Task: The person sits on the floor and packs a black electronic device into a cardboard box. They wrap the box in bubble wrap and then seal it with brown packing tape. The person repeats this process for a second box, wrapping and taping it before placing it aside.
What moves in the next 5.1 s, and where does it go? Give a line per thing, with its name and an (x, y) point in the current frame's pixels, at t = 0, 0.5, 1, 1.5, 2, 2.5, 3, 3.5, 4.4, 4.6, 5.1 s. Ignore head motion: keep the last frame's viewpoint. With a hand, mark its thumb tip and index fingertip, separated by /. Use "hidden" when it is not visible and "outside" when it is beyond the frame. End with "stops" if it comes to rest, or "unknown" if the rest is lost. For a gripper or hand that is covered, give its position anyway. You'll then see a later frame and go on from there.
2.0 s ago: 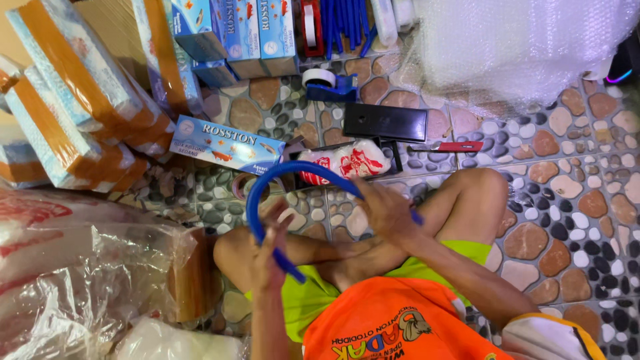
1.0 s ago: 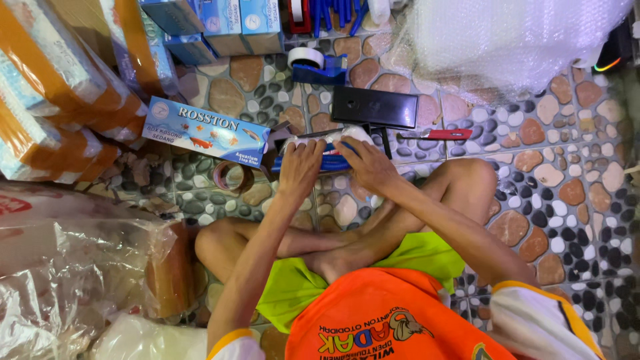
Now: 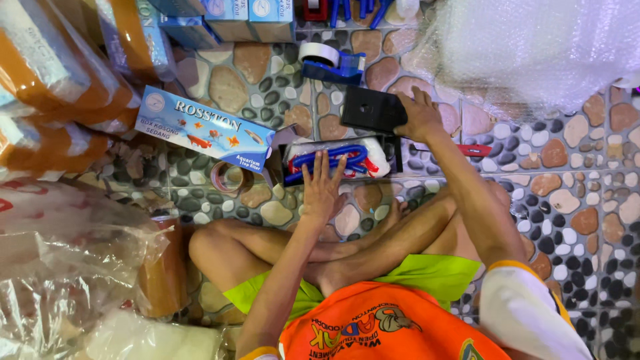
blue flexible hose: (330, 160) (329, 167) (297, 180) (299, 185) hidden hidden hidden hidden hidden hidden hidden
black plastic filter lid: (378, 110) (393, 119) (342, 161) (326, 167) (328, 170) (335, 169) (340, 166) (340, 190) (368, 187) (374, 186) (384, 188)
black plastic filter housing: (341, 160) (341, 160) (341, 160) (341, 160) (341, 160) (341, 160) (341, 160) (344, 187) (369, 171) (382, 166) (398, 172)
blue Rosston cardboard box: (205, 128) (205, 128) (205, 128) (205, 128) (205, 128) (205, 128) (205, 128) (205, 128) (205, 128) (205, 128) (238, 151)
red utility knife: (468, 150) (475, 141) (461, 167) stops
left hand: (348, 200)/(345, 157) (351, 193)/(351, 167) (349, 190)/(347, 175) (337, 199)/(340, 185) (297, 179)/(279, 175) (303, 175)/(284, 168) (297, 167)/(288, 164) (299, 191)/(287, 184) (320, 201)/(287, 160) (256, 161)/(269, 126) (293, 175)/(289, 118)
right hand: (394, 130)/(397, 95) (421, 158)/(422, 106) (389, 191)/(369, 137) (365, 189)/(344, 147) (368, 193)/(345, 152) (361, 173)/(355, 142) (358, 166)/(357, 140) (355, 198)/(346, 159) (385, 199)/(371, 139) (383, 196)/(385, 142) (387, 203)/(402, 145)

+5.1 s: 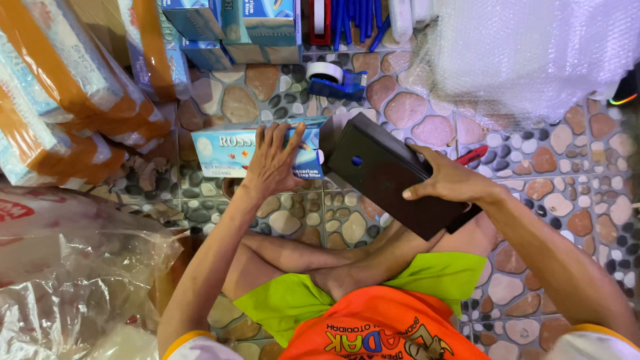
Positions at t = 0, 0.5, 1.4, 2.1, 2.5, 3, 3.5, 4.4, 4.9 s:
black plastic filter lid: (395, 182) (447, 229) hidden hidden hidden hidden hidden hidden hidden
black plastic filter housing: (408, 165) (464, 200) (314, 195) hidden hidden hidden hidden hidden hidden
blue Rosston cardboard box: (258, 152) (321, 182) (327, 186) (320, 196) (327, 197) (324, 199) (330, 201) (324, 187) (321, 186)
left hand: (305, 178)/(305, 121) (370, 219)/(368, 200) (354, 203)/(281, 194) (350, 235)/(319, 197) (338, 223)/(308, 204) (325, 235)/(325, 233) (322, 237)/(317, 221) (317, 221)/(314, 215) (323, 224)/(313, 213)
right hand: (398, 196)/(407, 146) (442, 243)/(438, 166) (305, 247)/(304, 161) (324, 184)/(329, 155) (330, 233)/(327, 197) (340, 226)/(323, 213) (348, 232)/(343, 218) (349, 212)/(348, 208) (347, 210)/(349, 202)

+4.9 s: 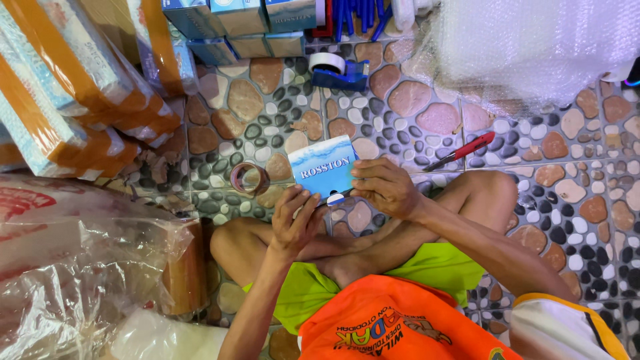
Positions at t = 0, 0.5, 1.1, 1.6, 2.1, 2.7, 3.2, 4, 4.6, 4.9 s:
blue Rosston cardboard box: (325, 169) (329, 171) (328, 171) (327, 169) (324, 155) (335, 167) (339, 176) (337, 176) (326, 166) (336, 177)
blue tape dispenser: (338, 73) (338, 73) (338, 73) (338, 73) (338, 73) (349, 89) (352, 94) (352, 94) (352, 94) (354, 88)
left hand: (327, 207)/(318, 195) (325, 206)/(320, 195) (323, 206)/(319, 195) (326, 199)/(319, 193) (334, 188)/(322, 180) (346, 196)/(333, 175) (355, 203)/(340, 183) (357, 196)/(351, 182) (351, 190)/(297, 167) (349, 184)/(319, 160)
right hand: (351, 192)/(352, 184) (342, 205)/(337, 200) (341, 208)/(337, 204) (335, 196)/(336, 189) (363, 86)/(370, 71) (358, 122)/(368, 106) (375, 121)/(378, 121) (350, 195)/(372, 190) (424, 112)/(432, 108) (353, 122)/(373, 94)

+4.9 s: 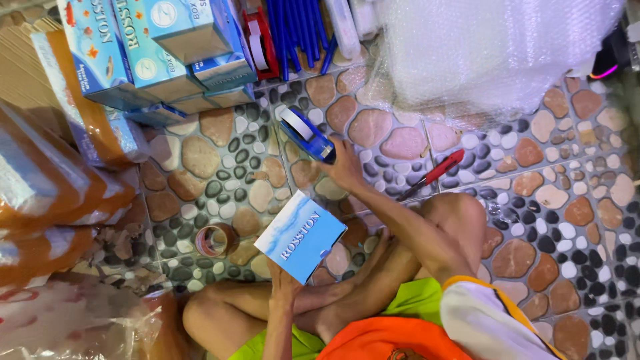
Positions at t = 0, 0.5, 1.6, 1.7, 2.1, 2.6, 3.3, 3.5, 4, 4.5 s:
blue Rosston cardboard box: (300, 237) (245, 218) outside outside outside outside (256, 259) (281, 208) (301, 193) (305, 194)
blue tape dispenser: (306, 135) (312, 69) stops
bubble wrap sheet: hidden hidden (329, 219) (329, 227) (328, 225) (316, 198) (320, 190) (313, 193) (307, 185) (305, 191)
left hand: (316, 240)/(278, 225) (226, 223)/(232, 213) outside/(168, 354) outside outside (255, 354)/outside (285, 292)/(238, 238) (302, 241)/(308, 179) (322, 219)/(326, 162) (329, 226)/(322, 170)
right hand: (312, 169)/(329, 135) (389, 82)/(405, 60) (276, 275)/(288, 258) (292, 274)/(305, 249) (298, 234)/(298, 217) (255, 200)/(254, 182) (320, 272)/(312, 242) (350, 277)/(333, 248) (344, 249)/(338, 244) (344, 256)/(340, 243)

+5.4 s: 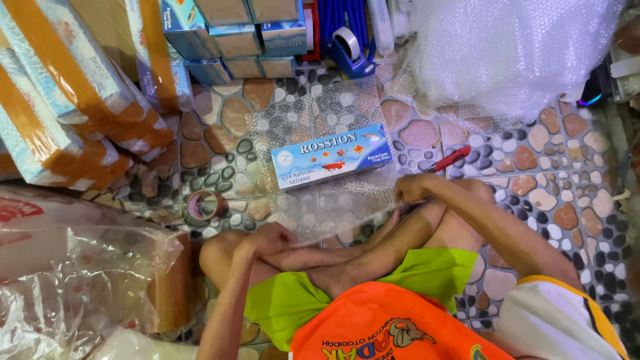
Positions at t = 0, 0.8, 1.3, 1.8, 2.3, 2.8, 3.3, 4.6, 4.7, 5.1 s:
blue Rosston cardboard box: (331, 156) (327, 153) (324, 159) (324, 159) (324, 159) (324, 159) (324, 159) (302, 150) (298, 151) (299, 158)
blue tape dispenser: (351, 54) (351, 54) (351, 54) (351, 54) (351, 54) (351, 54) (351, 54) (352, 50) (358, 60) (379, 121)
bubble wrap sheet: (325, 162) (324, 160) (324, 160) (328, 157) (314, 137) (319, 144) (322, 152) (300, 156) (297, 157) (297, 161)
left hand: (288, 237)/(292, 234) (287, 181)/(280, 179) (295, 220)/(273, 213) (292, 233)/(295, 227) (259, 166)/(251, 168) (339, 185)/(334, 156) (343, 183)/(331, 156) (327, 164)/(303, 154) (324, 164)/(302, 156) (322, 169)/(302, 158)
right hand: (401, 200)/(399, 199) (371, 160)/(376, 146) (372, 181)/(384, 168) (363, 238)/(359, 213) (349, 145)/(351, 137) (344, 149)/(341, 140) (338, 127)/(340, 121) (356, 80)/(367, 67) (360, 92)/(373, 81) (390, 136)/(391, 134)

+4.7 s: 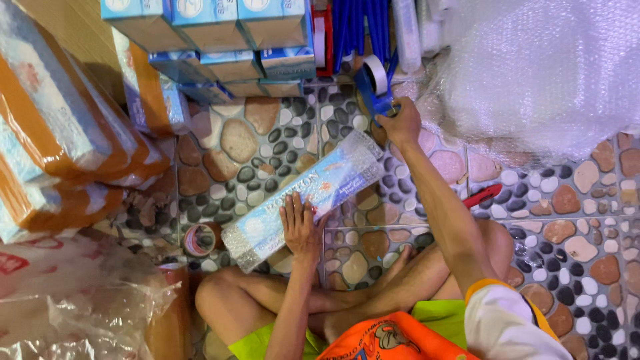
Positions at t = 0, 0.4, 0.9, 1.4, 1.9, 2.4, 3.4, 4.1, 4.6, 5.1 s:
blue Rosston cardboard box: (302, 202) (304, 206) (304, 205) (298, 203) (319, 181) (280, 236) (296, 237) (290, 246) (288, 247) (284, 240)
blue tape dispenser: (376, 88) (397, 160) stops
bubble wrap sheet: (302, 202) (303, 202) (305, 198) (301, 196) (326, 161) (284, 204) (299, 214) (289, 228) (291, 230) (292, 221)
left hand: (332, 212)/(308, 202) (330, 213)/(308, 202) (329, 213)/(310, 200) (326, 211)/(308, 204) (317, 179)/(285, 180) (284, 236)/(260, 224) (322, 252)/(299, 240) (324, 243)/(302, 243) (312, 242)/(280, 249) (324, 253)/(284, 234)
right hand: (377, 120)/(393, 106) (410, 170)/(411, 167) (392, 206)/(391, 200) (327, 198)/(346, 192) (348, 197)/(352, 178) (294, 256)/(299, 222) (295, 246)/(287, 236) (411, 166)/(412, 164) (341, 214)/(345, 213) (295, 227)/(322, 195)

